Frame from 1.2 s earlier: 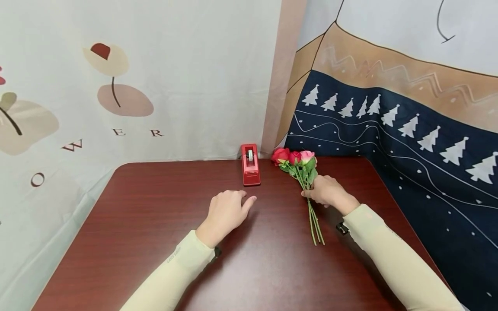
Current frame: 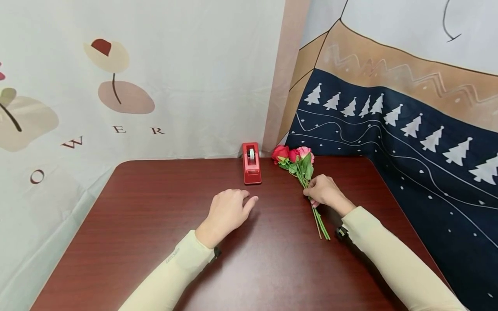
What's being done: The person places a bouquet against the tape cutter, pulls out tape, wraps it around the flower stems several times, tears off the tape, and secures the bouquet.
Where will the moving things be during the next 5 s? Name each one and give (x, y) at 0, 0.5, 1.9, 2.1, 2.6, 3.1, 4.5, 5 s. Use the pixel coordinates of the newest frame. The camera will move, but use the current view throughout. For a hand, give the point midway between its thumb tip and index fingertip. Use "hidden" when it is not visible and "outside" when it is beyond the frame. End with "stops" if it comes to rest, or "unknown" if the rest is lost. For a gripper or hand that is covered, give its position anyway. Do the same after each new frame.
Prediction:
bouquet of red and pink roses: (303, 176) (305, 176) (244, 167) (236, 189) (241, 199) (242, 200) (235, 200) (235, 200)
left hand: (247, 198) (248, 200) (236, 179) (232, 178) (239, 181) (242, 177) (239, 179) (238, 176)
right hand: (300, 194) (302, 191) (258, 187) (245, 197) (242, 203) (240, 201) (246, 169) (246, 167)

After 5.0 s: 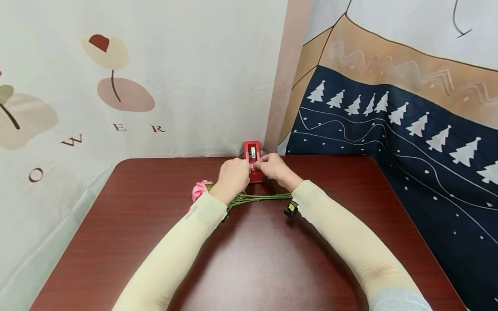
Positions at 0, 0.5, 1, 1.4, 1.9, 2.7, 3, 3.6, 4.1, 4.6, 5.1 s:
bouquet of red and pink roses: (236, 200) (236, 200) (236, 200) (236, 200) (236, 200) (217, 196) (218, 196) (219, 192) stops
strip of clear tape: (254, 162) (253, 161) (255, 168) (256, 176) (257, 183) stops
left hand: (239, 175) (239, 175) (239, 176) (240, 175) (240, 175) (245, 201) (242, 201) (240, 198) stops
right hand: (247, 166) (248, 164) (249, 174) (252, 184) (251, 194) (252, 199) (251, 199) (251, 198) (250, 199) (251, 198) (251, 195)

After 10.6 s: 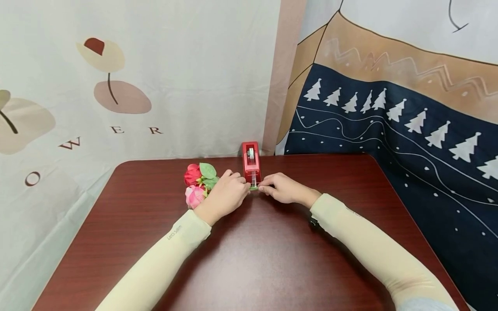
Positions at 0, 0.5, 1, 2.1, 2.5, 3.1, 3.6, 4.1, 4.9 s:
left hand: (240, 191) (243, 192) (240, 192) (238, 186) stops
right hand: (252, 192) (252, 190) (250, 188) (252, 186) (251, 186) stops

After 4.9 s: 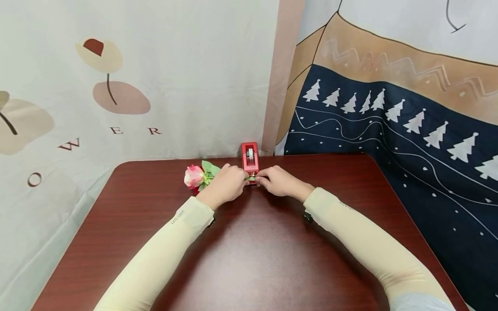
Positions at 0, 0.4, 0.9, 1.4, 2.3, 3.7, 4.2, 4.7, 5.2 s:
left hand: (240, 184) (240, 183) (240, 183) (242, 187) (243, 195) (245, 190) (242, 191) stops
right hand: (250, 182) (251, 182) (250, 182) (250, 186) (252, 193) (250, 189) stops

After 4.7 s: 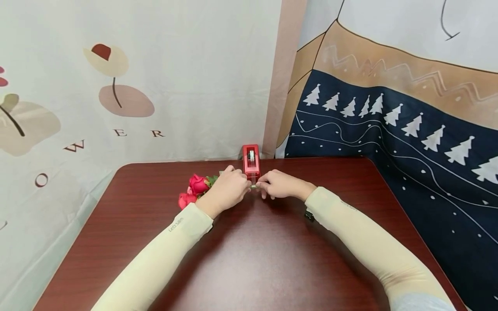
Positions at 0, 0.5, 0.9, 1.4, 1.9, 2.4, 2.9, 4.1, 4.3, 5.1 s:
bouquet of red and pink roses: (211, 187) (211, 186) (211, 182) (212, 182) (212, 181) (212, 181) (212, 177) (210, 179) stops

